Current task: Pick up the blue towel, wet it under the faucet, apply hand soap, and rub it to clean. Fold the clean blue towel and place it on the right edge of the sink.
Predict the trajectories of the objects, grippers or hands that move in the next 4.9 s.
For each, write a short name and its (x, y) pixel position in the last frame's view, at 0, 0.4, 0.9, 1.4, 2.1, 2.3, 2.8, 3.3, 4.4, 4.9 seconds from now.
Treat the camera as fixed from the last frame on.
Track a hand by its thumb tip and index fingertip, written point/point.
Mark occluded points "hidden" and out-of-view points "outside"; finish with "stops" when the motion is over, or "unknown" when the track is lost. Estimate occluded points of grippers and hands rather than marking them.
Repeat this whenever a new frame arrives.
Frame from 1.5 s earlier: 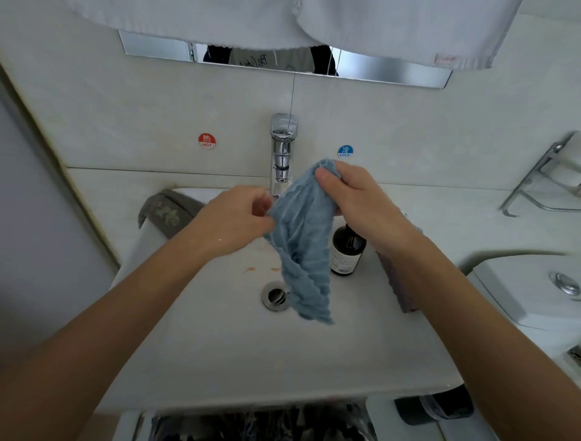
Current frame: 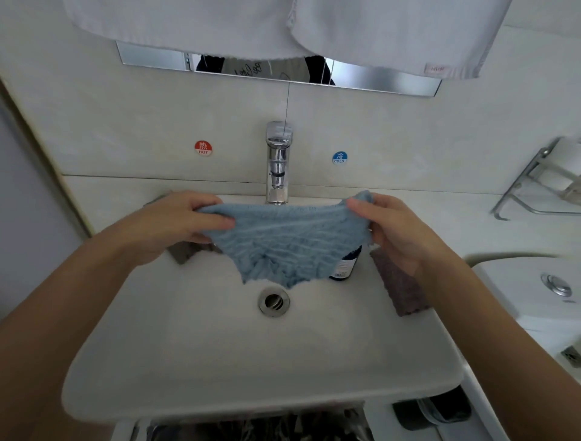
blue towel: (286, 241) (275, 256) (284, 255) (274, 244) (285, 243) (290, 233) (287, 230) (275, 233) (269, 244) (266, 251)
left hand: (237, 224)/(235, 228) (239, 210)/(235, 209) (217, 214)/(229, 190) (208, 200)/(216, 194) (237, 251)/(223, 184) (222, 273)/(211, 200) (217, 223)/(224, 196) (212, 209)/(226, 209) (200, 207)/(215, 200) (201, 197)/(207, 194)
right hand: (343, 204)/(334, 208) (340, 215)/(341, 205) (335, 228)/(323, 205) (340, 211)/(338, 202) (336, 212)/(334, 193) (339, 210)/(338, 190) (335, 210)/(333, 189) (338, 208)/(332, 189) (341, 213)/(330, 205) (331, 235)/(328, 210)

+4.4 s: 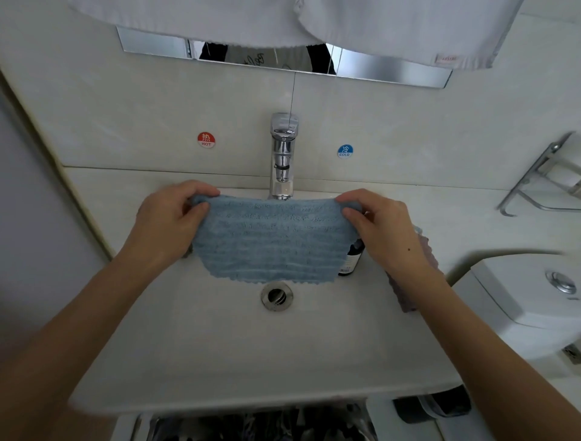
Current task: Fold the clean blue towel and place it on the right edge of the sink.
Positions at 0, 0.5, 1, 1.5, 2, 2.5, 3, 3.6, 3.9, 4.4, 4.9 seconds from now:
blue towel: (274, 238) (272, 246) (274, 243) (280, 244) (314, 262) (362, 267) (435, 288) (430, 284) (436, 281) (416, 284) (416, 284)
gray towel: (178, 220) (178, 220) (178, 220) (178, 220) (178, 220) (178, 220) (178, 220) (178, 220) (178, 220) (178, 220) (199, 227)
left hand: (203, 200)/(219, 193) (204, 190)/(211, 187) (204, 215)/(213, 208) (216, 207)/(229, 214) (285, 237)/(283, 230) (330, 257)/(350, 228) (399, 267)/(405, 261) (401, 268)/(386, 251) (438, 299)/(412, 237) (405, 313)/(398, 256) (201, 216)/(199, 202)
right hand: (348, 207)/(336, 199) (337, 229)/(334, 205) (348, 215)/(340, 210) (350, 214)/(352, 225) (336, 228)/(333, 231) (355, 238)/(348, 228) (447, 248)/(440, 255) (438, 247)/(442, 238) (420, 274)/(419, 237) (419, 268)/(418, 239) (272, 252)/(270, 246)

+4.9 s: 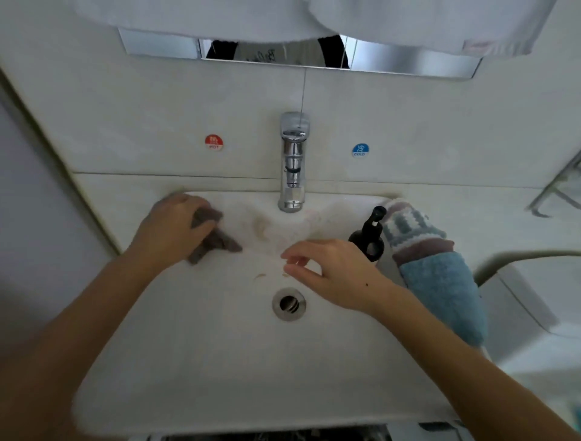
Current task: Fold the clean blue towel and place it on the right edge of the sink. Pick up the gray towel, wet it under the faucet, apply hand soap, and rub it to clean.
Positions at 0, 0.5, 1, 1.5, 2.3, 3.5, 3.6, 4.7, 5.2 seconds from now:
gray towel: (209, 232) (195, 228) (251, 246) (304, 257) (298, 245) (314, 257) (316, 257) (350, 242) (307, 247)
left hand: (209, 222)/(207, 208) (174, 221)/(173, 198) (251, 237)/(252, 214) (296, 252)/(303, 226) (290, 245)/(296, 213) (309, 257)/(315, 229) (314, 256)/(318, 227) (355, 250)/(357, 220) (292, 254)/(316, 221)
right hand: (283, 263)/(280, 255) (275, 272)/(273, 270) (296, 286)/(294, 266) (299, 149)/(308, 111) (288, 122)/(281, 119) (297, 166)/(306, 127) (323, 191)/(335, 146) (357, 241)/(360, 208) (338, 223)/(333, 202)

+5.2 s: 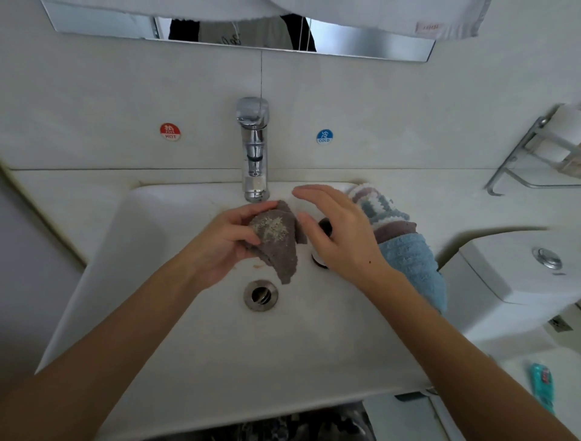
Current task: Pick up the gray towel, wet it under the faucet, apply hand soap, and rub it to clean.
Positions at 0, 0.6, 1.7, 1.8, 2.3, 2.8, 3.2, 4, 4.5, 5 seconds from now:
gray towel: (275, 236) (259, 236) (263, 226) (263, 226) (272, 231) (263, 248) (262, 252) (269, 277) (253, 248) (269, 273)
left hand: (258, 245)/(281, 210) (241, 241)/(257, 203) (259, 226)/(247, 225) (246, 208)/(246, 229) (261, 216)/(272, 240) (252, 219)/(257, 237) (252, 215)/(258, 237) (259, 218)/(270, 241) (241, 210)/(250, 229) (257, 213)/(270, 237)
right hand: (301, 210)/(296, 190) (265, 246)/(271, 242) (276, 207)/(278, 215) (275, 200)/(274, 210) (271, 209)/(269, 227) (260, 225)/(259, 242) (259, 225)/(260, 244) (265, 210)/(265, 229) (251, 214)/(253, 240) (264, 204)/(263, 226)

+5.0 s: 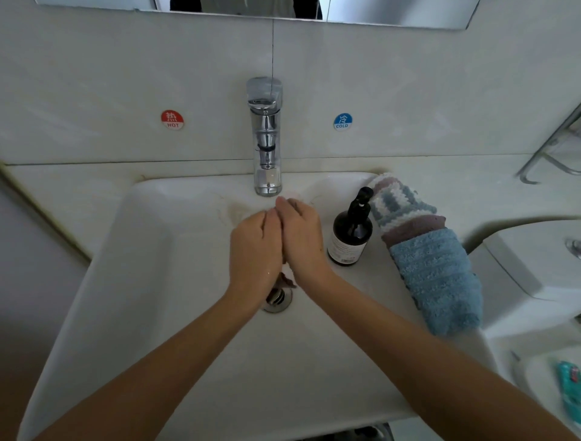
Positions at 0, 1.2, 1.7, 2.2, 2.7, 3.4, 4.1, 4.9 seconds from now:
gray towel: (284, 275) (273, 240) (260, 232) (269, 241) (272, 231) (274, 223) (276, 242) (266, 249)
left hand: (269, 209)/(284, 236) (260, 196)/(263, 227) (248, 229)/(237, 230) (245, 234)/(234, 233) (261, 223)/(248, 224) (261, 201)/(257, 225) (265, 211)/(278, 240) (259, 203)/(271, 234)
right hand: (277, 199)/(276, 223) (264, 204)/(278, 237) (280, 205)/(291, 217) (262, 227)/(283, 244) (283, 233)/(305, 222) (279, 205)/(293, 224) (274, 207)/(267, 230) (271, 210)/(263, 240)

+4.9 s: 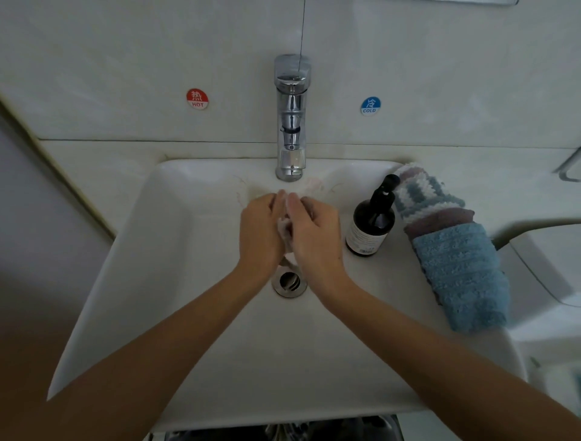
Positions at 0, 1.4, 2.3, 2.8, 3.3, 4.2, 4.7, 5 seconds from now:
gray towel: (285, 233) (287, 230) (309, 219) (286, 207) (283, 215) (287, 225) (285, 205) (300, 220)
left hand: (280, 187)/(291, 218) (275, 188)/(289, 216) (299, 194)/(308, 224) (275, 198)/(259, 204) (267, 221)/(254, 219) (266, 224)/(260, 220) (268, 209)/(268, 200) (292, 187)/(290, 219)
right hand: (293, 194)/(283, 224) (286, 192)/(289, 223) (305, 183)/(298, 210) (282, 217)/(294, 210) (298, 221)/(308, 218) (299, 234)/(316, 233) (291, 213)/(300, 211) (303, 175)/(300, 215)

